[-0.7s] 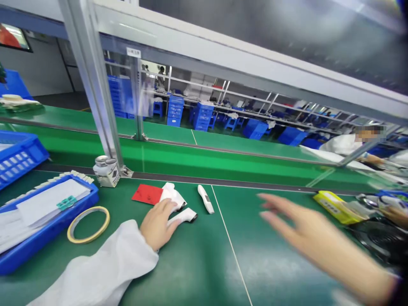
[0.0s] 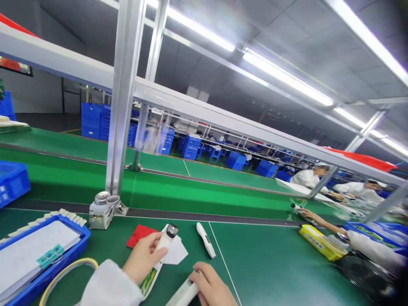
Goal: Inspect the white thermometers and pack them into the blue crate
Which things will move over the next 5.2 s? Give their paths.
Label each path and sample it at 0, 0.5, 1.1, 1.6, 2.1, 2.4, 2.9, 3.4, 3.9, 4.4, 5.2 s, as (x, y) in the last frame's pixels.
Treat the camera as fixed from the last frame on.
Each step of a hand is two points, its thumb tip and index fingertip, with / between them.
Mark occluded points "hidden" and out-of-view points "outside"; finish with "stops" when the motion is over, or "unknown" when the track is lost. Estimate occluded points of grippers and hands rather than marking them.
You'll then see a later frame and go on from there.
white infrared thermometer: (159, 253) (173, 275) outside (203, 284) (198, 282) (183, 302) (184, 297) (183, 298) (184, 296) (179, 297) (183, 296)
white infrared thermometer: (185, 294) outside outside (226, 297) (230, 295) outside (208, 305) outside (208, 304) outside outside

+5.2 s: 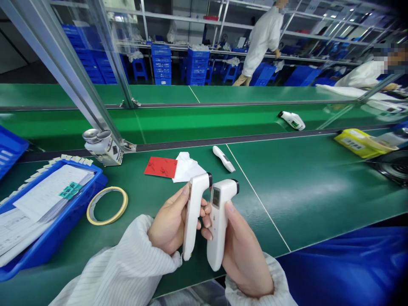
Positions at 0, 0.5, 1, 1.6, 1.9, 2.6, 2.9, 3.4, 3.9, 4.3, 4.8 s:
white infrared thermometer: (193, 212) (193, 212) (193, 214) (195, 213) (193, 211) (192, 209) (190, 208) (194, 209) (192, 208) (187, 216) (189, 219)
white infrared thermometer: (218, 223) (217, 219) (220, 223) (220, 223) (213, 219) (213, 216) (222, 215) (225, 215) (220, 214) (223, 217) (222, 220)
left hand: (191, 186)/(205, 201) (189, 186)/(202, 196) (190, 186)/(204, 201) (192, 187)/(206, 200) (187, 188)/(200, 196) (187, 189)/(198, 191) (189, 186)/(199, 196) (189, 186)/(211, 194) (187, 185)/(206, 193) (190, 185)/(202, 210) (191, 187)/(209, 206)
right hand: (224, 198)/(209, 206) (224, 202)/(210, 196) (227, 203)/(215, 201) (227, 202)/(210, 194) (220, 197)/(205, 192) (217, 196)/(205, 192) (225, 196)/(215, 195) (243, 195)/(217, 199) (238, 197)/(214, 196) (216, 222)/(240, 180) (213, 226)/(240, 182)

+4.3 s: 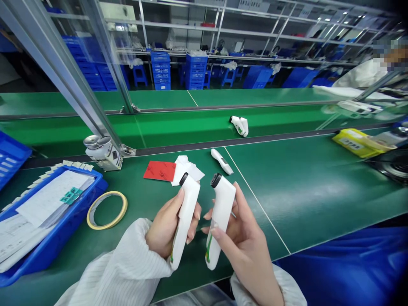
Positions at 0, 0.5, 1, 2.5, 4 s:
white infrared thermometer: (184, 219) (186, 222) (186, 223) (199, 212) (175, 184)
white infrared thermometer: (219, 219) (218, 222) (216, 224) (233, 230) (213, 214)
left hand: (187, 188)/(199, 213) (188, 191)/(205, 209) (189, 191)/(201, 222) (208, 216)/(198, 183) (159, 174)/(161, 166)
right hand: (212, 224)/(236, 183) (209, 228)/(236, 184) (210, 225)/(232, 185) (236, 210)/(218, 220) (221, 214)/(214, 204)

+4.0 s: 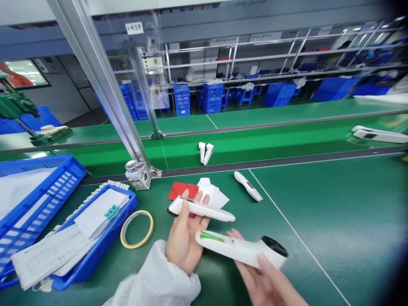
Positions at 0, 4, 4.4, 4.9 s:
white infrared thermometer: (202, 152) outside (291, 295) (260, 262)
white infrared thermometer: (208, 153) outside outside (292, 283)
left hand: (185, 198)/(185, 189) (280, 280)/(237, 220) (268, 273)/(269, 268) (251, 278)/(256, 254)
right hand: (252, 251)/(243, 236) (319, 291)/(294, 266) (295, 285)/(281, 269) (267, 287)/(260, 260)

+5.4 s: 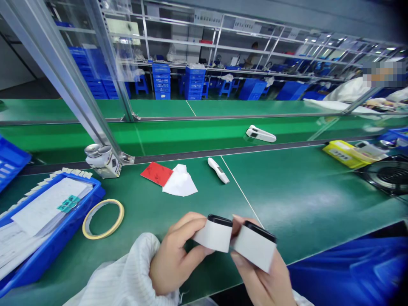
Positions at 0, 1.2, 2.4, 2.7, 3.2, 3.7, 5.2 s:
white infrared thermometer: (215, 234) (166, 226) (131, 203) (122, 198) (132, 204) (139, 207) (136, 215)
white infrared thermometer: (254, 246) (189, 225) hidden hidden (167, 227) stops
white wiping cloth: (180, 181) (180, 181) (103, 152) (114, 152) (161, 185) (168, 197) (161, 213)
left hand: (211, 242)/(216, 231) (174, 220)/(181, 220) unknown
right hand: (235, 247)/(233, 222) (198, 228)/(195, 225) (104, 148)/(97, 156) (112, 147)/(85, 151) (167, 182)/(136, 178) (173, 197)/(144, 193) (160, 208)/(140, 200)

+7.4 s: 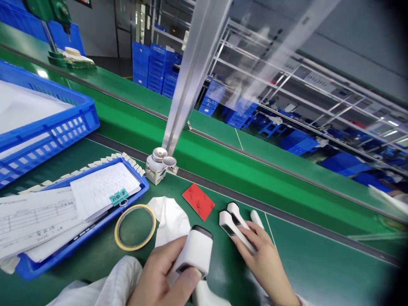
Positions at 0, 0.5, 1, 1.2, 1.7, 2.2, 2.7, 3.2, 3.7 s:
white infrared thermometer: hidden (194, 257) outside outside outside outside (243, 303) outside outside
white infrared thermometer: (209, 297) outside outside outside outside outside outside outside outside
pair of white thermometers: (237, 228) (245, 235) stops
right hand: (236, 239)/(236, 230) outside outside outside outside outside outside outside/(248, 303) outside/(249, 297)

